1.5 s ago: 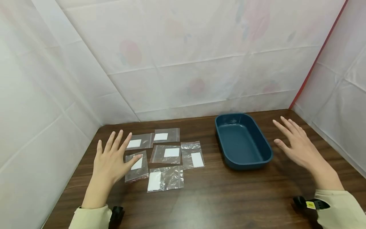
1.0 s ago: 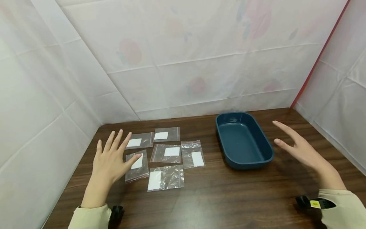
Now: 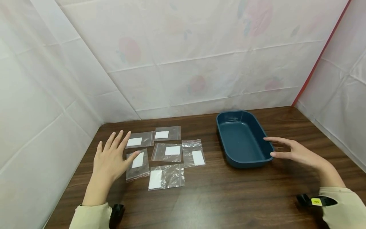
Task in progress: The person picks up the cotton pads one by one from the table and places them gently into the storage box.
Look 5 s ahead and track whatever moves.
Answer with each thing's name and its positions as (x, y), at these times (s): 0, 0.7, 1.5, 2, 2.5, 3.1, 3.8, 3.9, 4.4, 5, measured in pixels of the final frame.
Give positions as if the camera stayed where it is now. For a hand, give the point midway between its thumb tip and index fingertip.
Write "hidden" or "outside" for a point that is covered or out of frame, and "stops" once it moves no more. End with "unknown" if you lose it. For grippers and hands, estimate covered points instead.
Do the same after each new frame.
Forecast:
left hand: (129, 141) (140, 145) (160, 158) (171, 171) (175, 178) (176, 181) (175, 183) (175, 182) (176, 181) (177, 176)

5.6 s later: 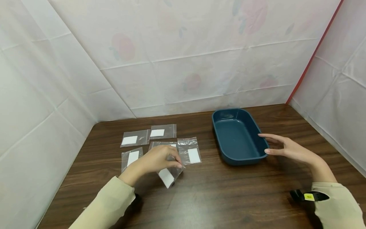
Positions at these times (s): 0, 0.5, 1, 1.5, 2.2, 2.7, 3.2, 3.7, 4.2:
cotton pad in clear zip bag: (170, 174) (178, 171) (185, 160) (193, 156) (207, 149) (219, 144) (228, 140) (235, 137) (241, 141)
left hand: (177, 167) (182, 164) (188, 154) (197, 147) (209, 141) (220, 136) (229, 130) (235, 128) (240, 133)

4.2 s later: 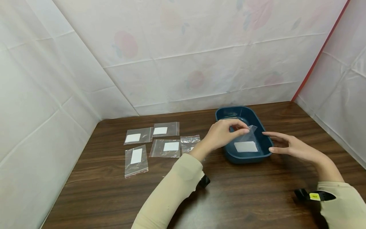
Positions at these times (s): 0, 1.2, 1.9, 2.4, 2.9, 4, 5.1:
cotton pad in clear zip bag: (245, 140) (240, 145) stops
left hand: (244, 132) (241, 138) (237, 135) (226, 140) (213, 145) (179, 149) (155, 156)

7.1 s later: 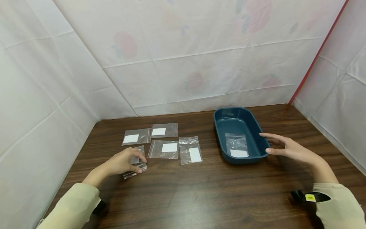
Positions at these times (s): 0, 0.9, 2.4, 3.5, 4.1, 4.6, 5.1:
cotton pad in clear zip bag: (136, 164) (136, 164) (135, 155) (148, 147) (158, 145) (169, 144) (177, 143)
left hand: (139, 168) (139, 165) (136, 152) (148, 146) (159, 142) (169, 140) (177, 139)

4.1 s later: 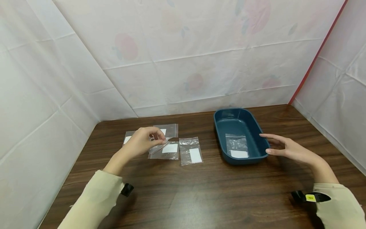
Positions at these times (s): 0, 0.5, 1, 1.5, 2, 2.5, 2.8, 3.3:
cotton pad in clear zip bag: (159, 146) (169, 144) (177, 143) (187, 141) (196, 138) (204, 137) (210, 135) (222, 133)
left hand: (159, 143) (169, 140) (177, 140) (187, 138) (197, 135) (206, 132) (212, 131) (223, 129)

